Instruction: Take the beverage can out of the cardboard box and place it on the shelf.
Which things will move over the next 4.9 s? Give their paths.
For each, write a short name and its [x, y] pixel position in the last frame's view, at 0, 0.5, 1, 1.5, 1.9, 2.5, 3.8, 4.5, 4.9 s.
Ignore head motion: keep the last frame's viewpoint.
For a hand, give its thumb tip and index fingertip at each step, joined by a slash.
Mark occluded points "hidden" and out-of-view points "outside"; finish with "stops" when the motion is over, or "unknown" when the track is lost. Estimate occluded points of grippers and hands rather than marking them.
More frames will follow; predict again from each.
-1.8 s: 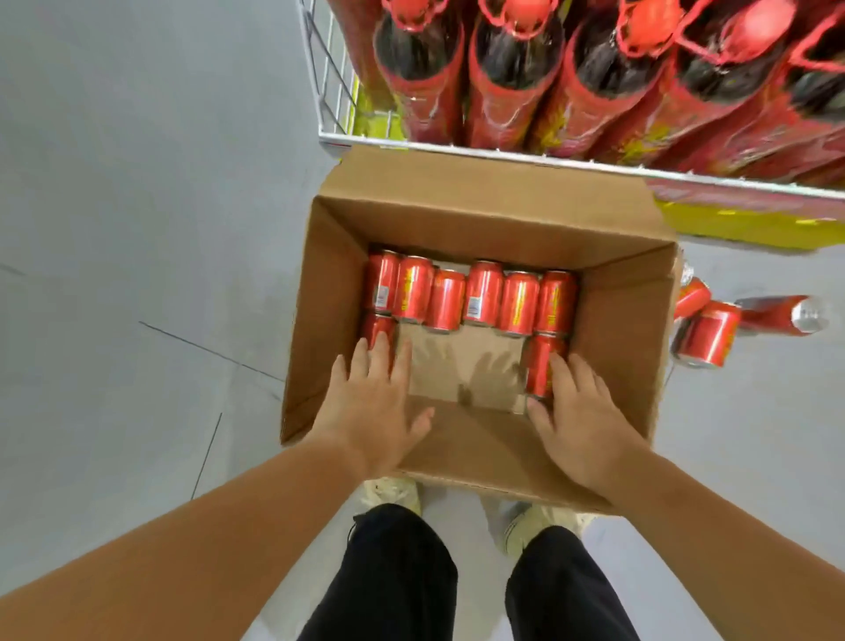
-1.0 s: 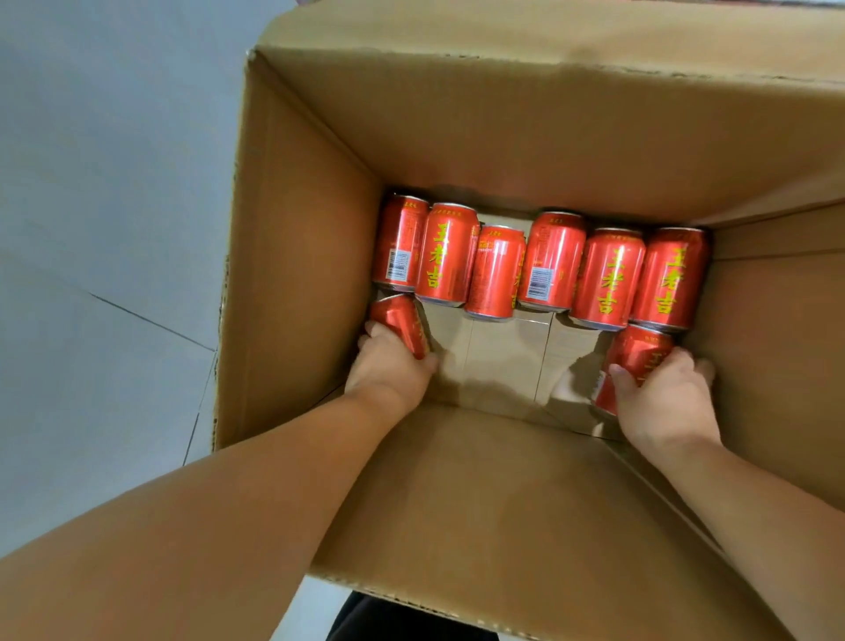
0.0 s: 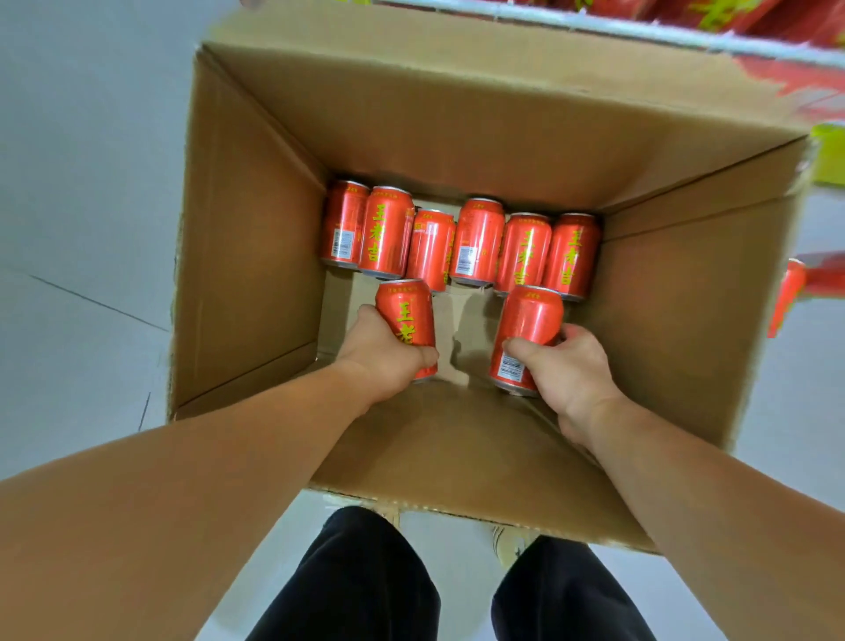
red beverage can: [407, 326] [465, 244] hidden hidden hidden hidden hidden hidden hidden
red beverage can: [526, 338] [703, 256] hidden hidden hidden hidden hidden hidden hidden
left hand: [438, 355]/[396, 318] [535, 333]/[446, 211] unknown
right hand: [501, 343]/[528, 328] [623, 290]/[743, 210] unknown

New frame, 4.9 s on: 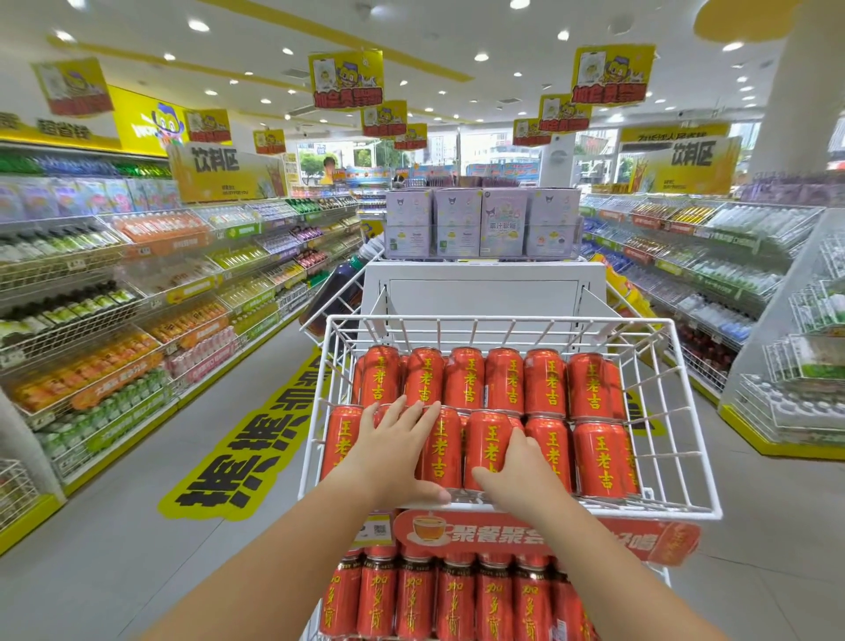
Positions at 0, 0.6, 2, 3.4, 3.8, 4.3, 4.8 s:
left hand: [454, 491]/[438, 395] [425, 546]/[406, 436] outside outside outside outside outside
right hand: [472, 469]/[502, 435] [461, 501]/[498, 443] outside outside outside outside outside

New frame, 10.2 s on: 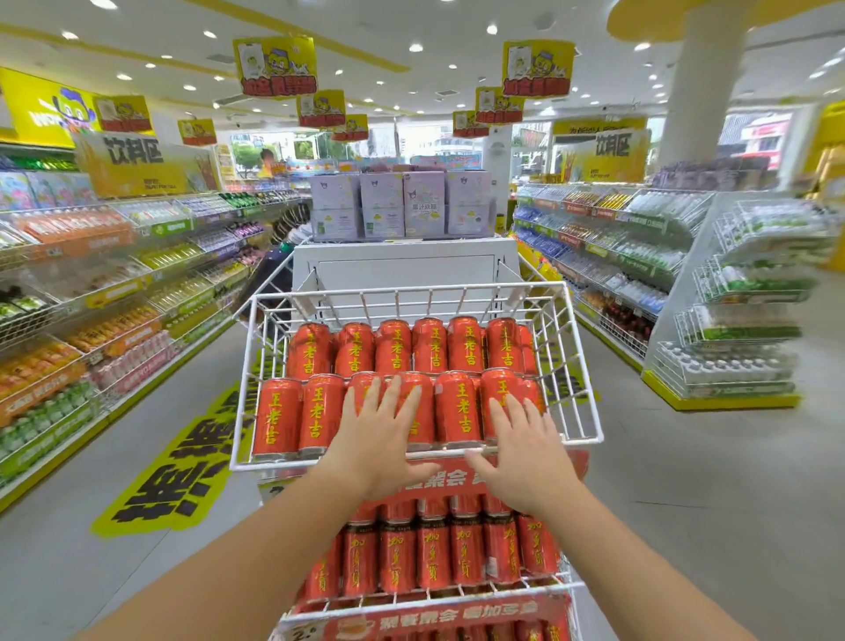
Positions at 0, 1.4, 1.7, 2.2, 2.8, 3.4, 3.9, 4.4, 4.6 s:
left hand: [443, 461]/[418, 381] outside outside outside outside outside outside outside outside
right hand: [466, 445]/[494, 393] outside outside outside outside outside outside outside outside

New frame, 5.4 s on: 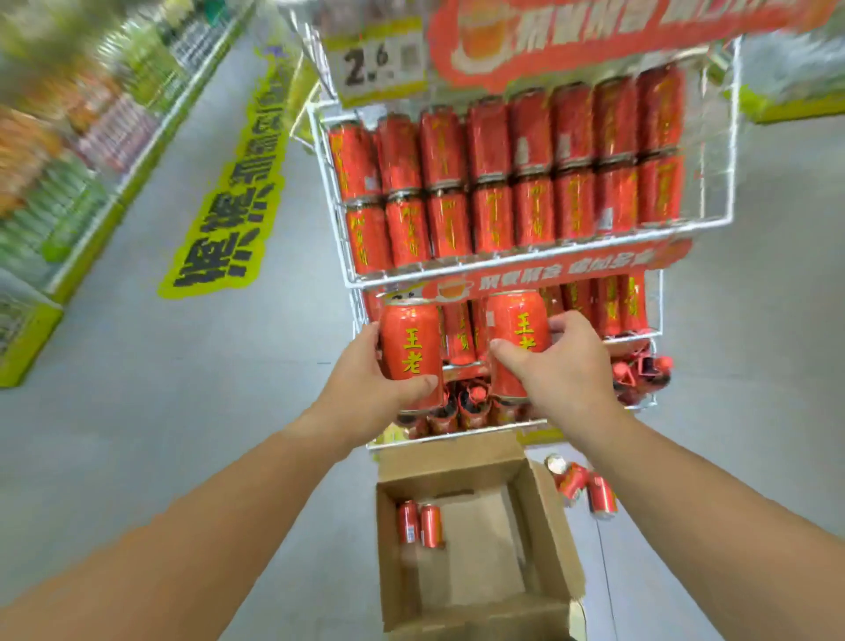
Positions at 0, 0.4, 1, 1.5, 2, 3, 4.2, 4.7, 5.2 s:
red beverage can: [412, 354] [369, 32] outside outside outside outside outside stops
red beverage can: [518, 344] [635, 40] outside outside outside outside outside stops
left hand: [433, 386]/[413, 338] [431, 188]/[398, 105] outside outside outside outside outside [254, 95]/[215, 4] [338, 328]/[310, 270]
right hand: [489, 342]/[534, 331] [558, 81]/[636, 65] outside outside outside outside outside [327, 92]/[369, 53] [394, 314]/[418, 275]

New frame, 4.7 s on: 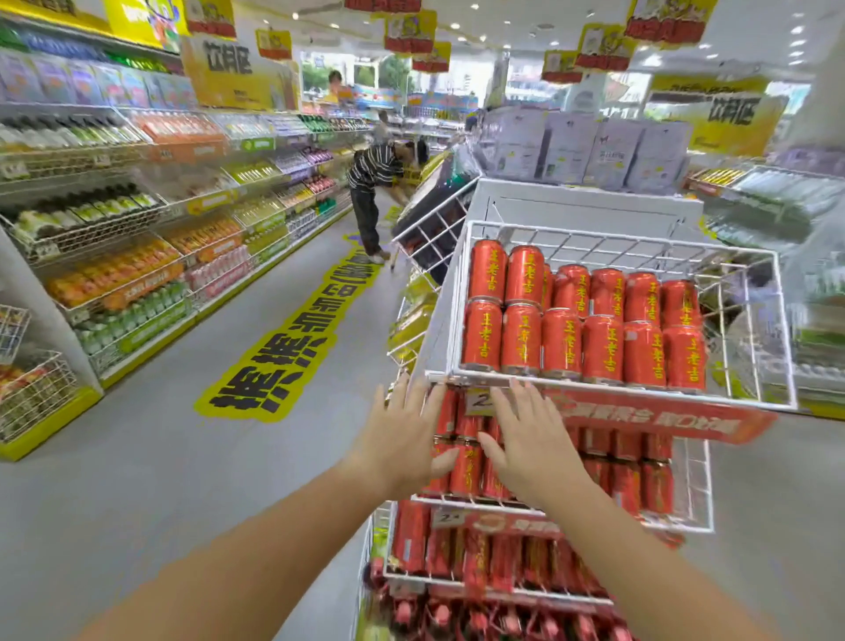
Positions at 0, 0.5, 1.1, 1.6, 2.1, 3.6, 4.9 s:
red beverage can: hidden outside outside outside outside outside [427, 621]
red beverage can: hidden outside outside outside outside outside [509, 640]
left hand: [458, 447]/[437, 378] [435, 563]/[413, 500] outside outside outside outside outside
right hand: [482, 436]/[499, 406] [469, 559]/[485, 524] outside outside outside outside outside/[508, 635]

